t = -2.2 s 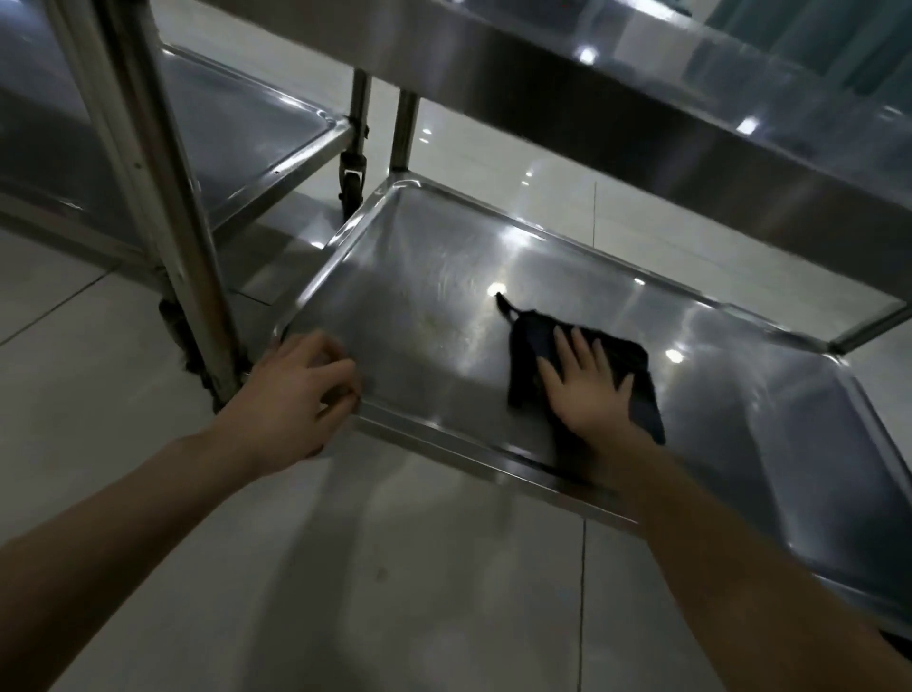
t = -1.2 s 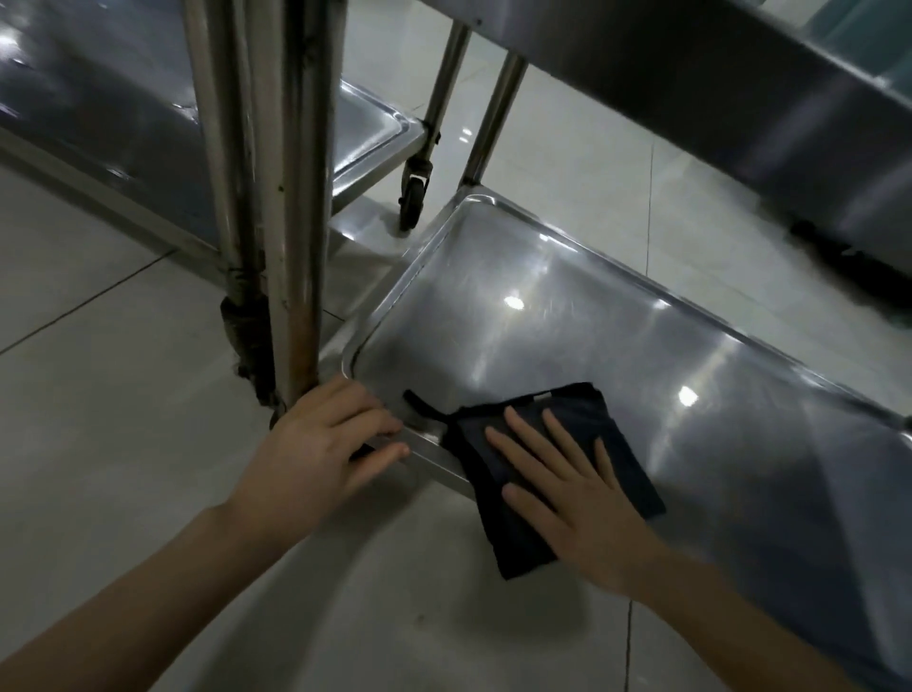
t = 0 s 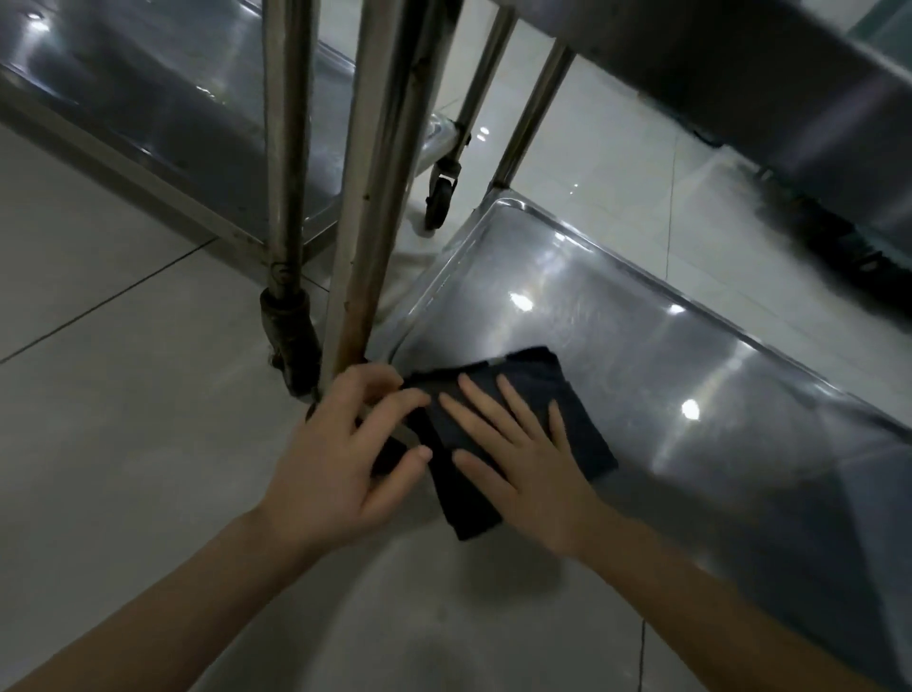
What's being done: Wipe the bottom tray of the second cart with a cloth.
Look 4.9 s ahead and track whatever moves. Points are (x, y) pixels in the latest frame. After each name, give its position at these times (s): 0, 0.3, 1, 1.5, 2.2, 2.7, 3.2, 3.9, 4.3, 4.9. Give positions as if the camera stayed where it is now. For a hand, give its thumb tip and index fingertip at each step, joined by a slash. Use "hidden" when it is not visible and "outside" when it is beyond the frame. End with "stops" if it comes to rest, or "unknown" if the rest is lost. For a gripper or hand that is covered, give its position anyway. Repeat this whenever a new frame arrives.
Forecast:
dark cloth with hanging loop: (506, 435) (626, 363) (681, 405) (760, 530) (849, 530) outside outside outside (822, 496) outside
left hand: (426, 436)/(418, 396) (544, 411)/(549, 357) (555, 443)/(547, 392) (653, 487)/(617, 419) (803, 569)/(782, 505) (861, 612)/(821, 534) (875, 646)/(823, 560) (871, 646)/(822, 569) (815, 550)/(787, 509) (801, 563)/(798, 525)
right hand: (464, 458)/(450, 397) (580, 345)/(596, 317) (639, 383)/(651, 356) (714, 509)/(715, 456) (803, 503)/(806, 464) outside/(894, 616) outside outside (787, 478)/(788, 442) outside

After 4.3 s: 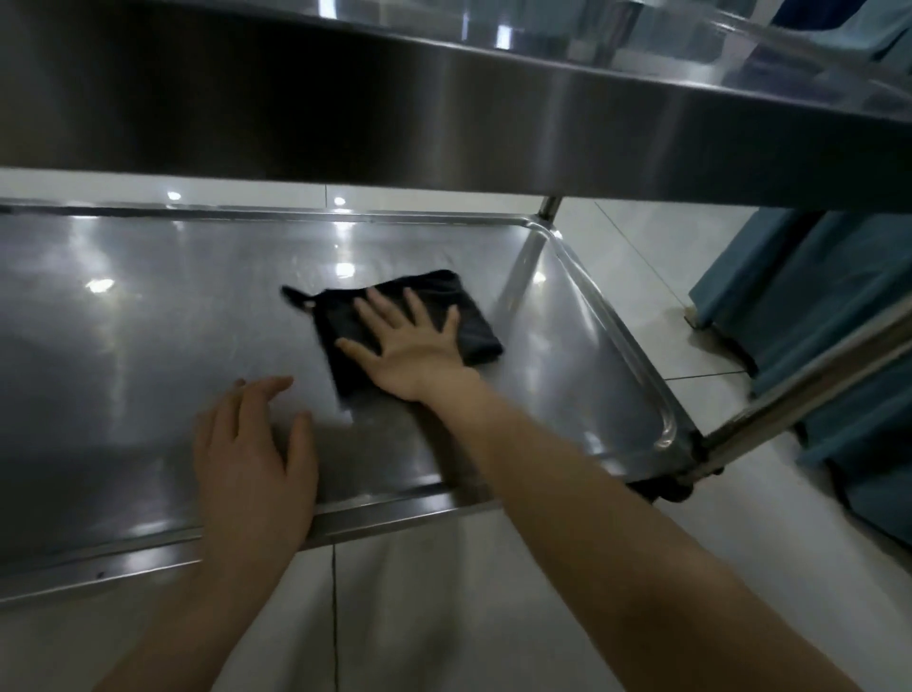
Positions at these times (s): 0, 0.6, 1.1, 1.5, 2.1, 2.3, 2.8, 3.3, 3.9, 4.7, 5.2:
dark cloth with hanging loop: (403, 331) (590, 416) (608, 377) (418, 497) (488, 493) (219, 533) (192, 528) (368, 463) (194, 416) (195, 358) outside
left hand: (300, 414)/(289, 385) (321, 430)/(306, 393) (332, 442)/(331, 417) (273, 498)/(268, 453) (110, 550)/(127, 492) (39, 532)/(72, 483) outside outside outside outside outside
right hand: (343, 340)/(360, 299) (536, 415)/(555, 365) (549, 369)/(566, 335) (357, 533)/(371, 455) (440, 526)/(454, 483) (126, 602)/(161, 524) (103, 557)/(146, 463) (319, 451)/(338, 393) (136, 428)/(155, 364) (134, 361)/(165, 314) outside

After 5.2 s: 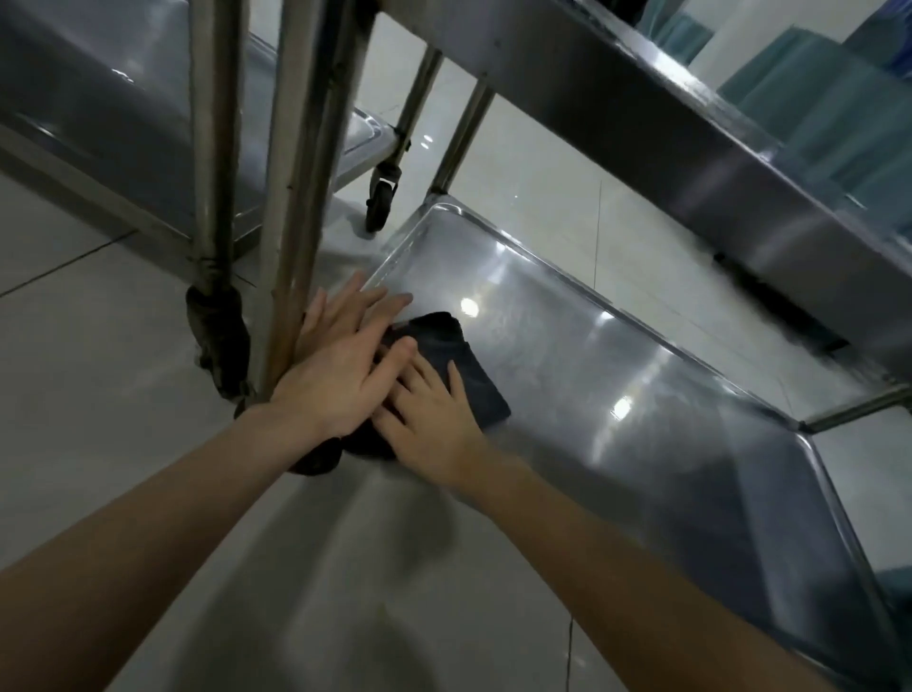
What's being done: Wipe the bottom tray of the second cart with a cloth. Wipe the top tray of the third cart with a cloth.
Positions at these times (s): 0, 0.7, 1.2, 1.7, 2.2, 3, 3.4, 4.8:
dark cloth with hanging loop: (420, 385) (471, 451) (654, 553) (767, 626) outside hidden hidden hidden
left hand: (406, 338)/(411, 294) (412, 345)/(402, 309) (516, 443)/(503, 408) (586, 525)/(535, 485) outside/(799, 502) unknown
right hand: (365, 402)/(359, 353) (432, 480)/(427, 420) (608, 574)/(599, 513) (725, 656)/(719, 607) outside unknown

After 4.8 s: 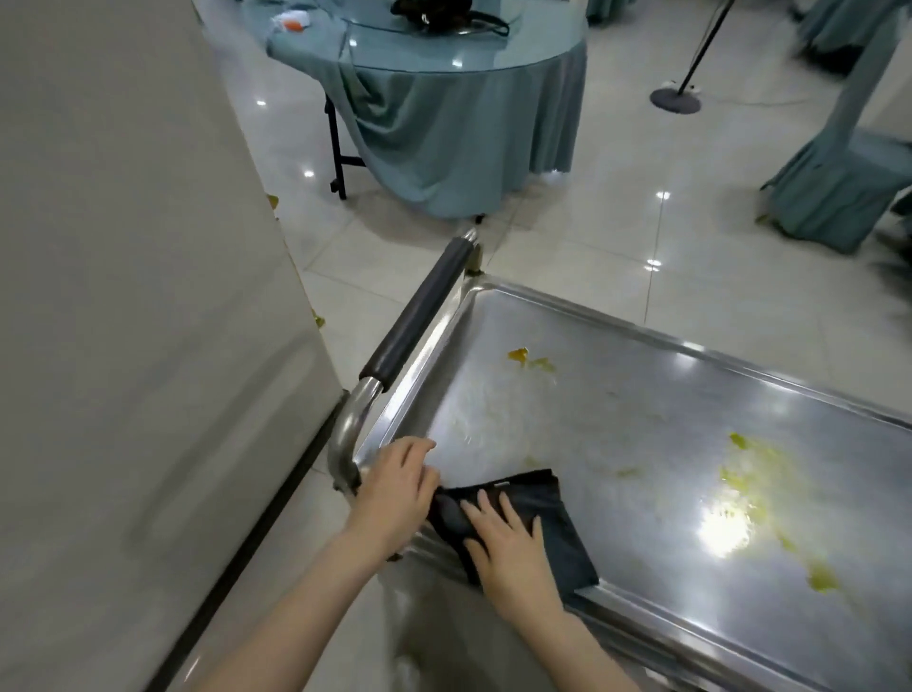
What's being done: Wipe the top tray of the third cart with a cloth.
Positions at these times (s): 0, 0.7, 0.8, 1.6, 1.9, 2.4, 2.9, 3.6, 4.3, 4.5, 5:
dark cloth with hanging loop: (513, 532) (463, 455) (462, 514) (502, 495) (522, 358) (529, 424) (531, 374) (580, 398) (633, 361) (652, 462) (668, 384)
left hand: (432, 463)/(432, 440) (412, 439)/(412, 407) (411, 439)/(412, 413) (430, 430)/(428, 422) (457, 434)/(454, 396) (455, 435)/(452, 403) (463, 422)/(462, 389) (483, 412)/(480, 385) (548, 415)/(538, 383) (547, 423)/(534, 390) (554, 431)/(539, 398)
right hand: (467, 537)/(465, 495) (421, 455)/(423, 424) (423, 522)/(418, 490) (480, 500)/(472, 467) (491, 345)/(506, 326) (492, 425)/(502, 394) (498, 376)/(506, 348) (546, 400)/(555, 371) (601, 354)/(612, 333) (614, 464)/(622, 427) (635, 379)/(645, 356)

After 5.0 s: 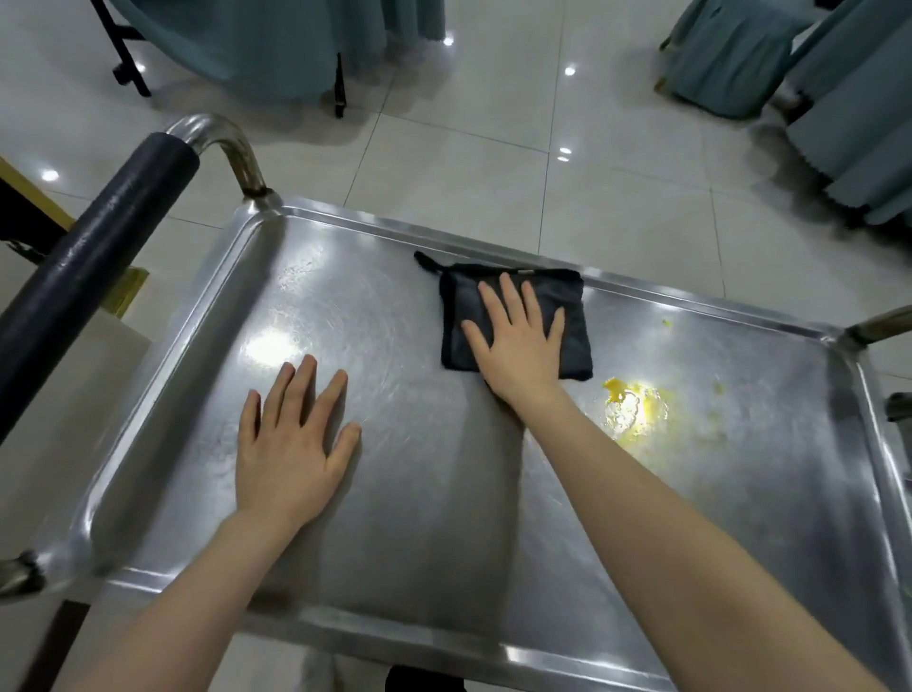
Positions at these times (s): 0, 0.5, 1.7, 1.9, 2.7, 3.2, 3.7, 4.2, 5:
dark cloth with hanging loop: (514, 322) (574, 372) (593, 540) (628, 453) (707, 430) (773, 567) (772, 381) (821, 409) (832, 420)
left hand: (350, 424)/(336, 374) (446, 441)/(442, 389) (448, 442)/(444, 392) (450, 441)/(447, 391) (609, 468)/(582, 418) (658, 467)/(644, 418) stops
right hand: (471, 323)/(486, 286) (530, 374)/(542, 333) (543, 549)/(561, 487) (583, 457)/(599, 406) (663, 429)/(678, 384) (723, 575)/(730, 514) (735, 381)/(743, 342) (785, 396)/(802, 363) (795, 404)/(815, 376)

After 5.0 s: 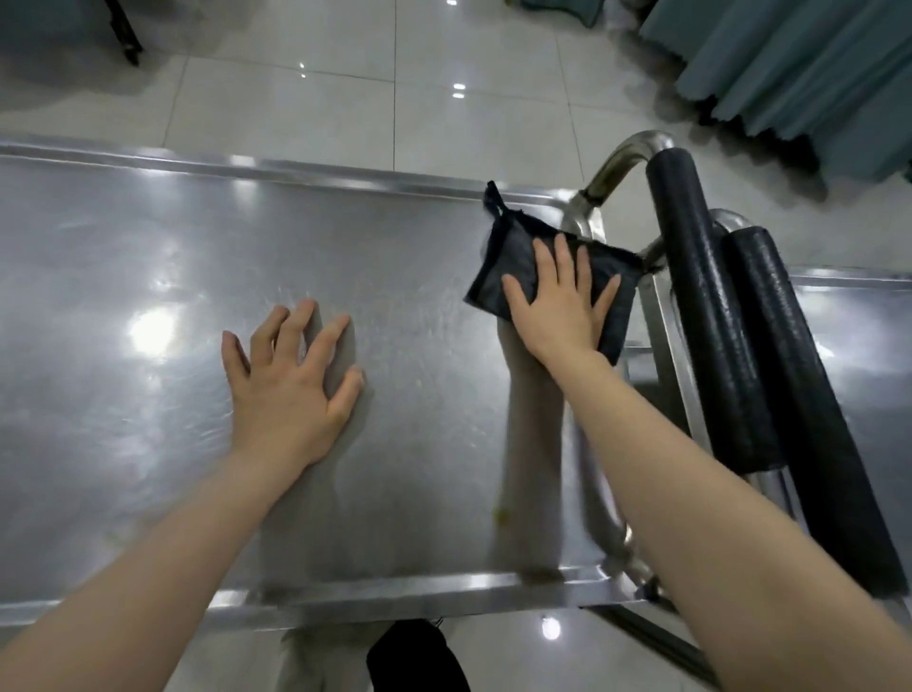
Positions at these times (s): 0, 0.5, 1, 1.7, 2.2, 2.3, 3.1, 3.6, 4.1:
dark cloth with hanging loop: (556, 287) (559, 520) (345, 452) (335, 488) (309, 522) (233, 516) (226, 579) (66, 579) (171, 625)
left hand: (351, 370)/(337, 323) (305, 440)/(305, 392) (206, 543)/(199, 468) (145, 556)/(157, 466) (87, 563)/(98, 479) (71, 563)/(81, 482) outside outside outside
right hand: (512, 276)/(542, 244) (516, 519)/(538, 453) (292, 470)/(316, 397) (282, 515)/(302, 434) (245, 553)/(281, 466) (168, 554)/(195, 468) (166, 640)/(176, 541) outside/(20, 527) (97, 644)/(174, 545)

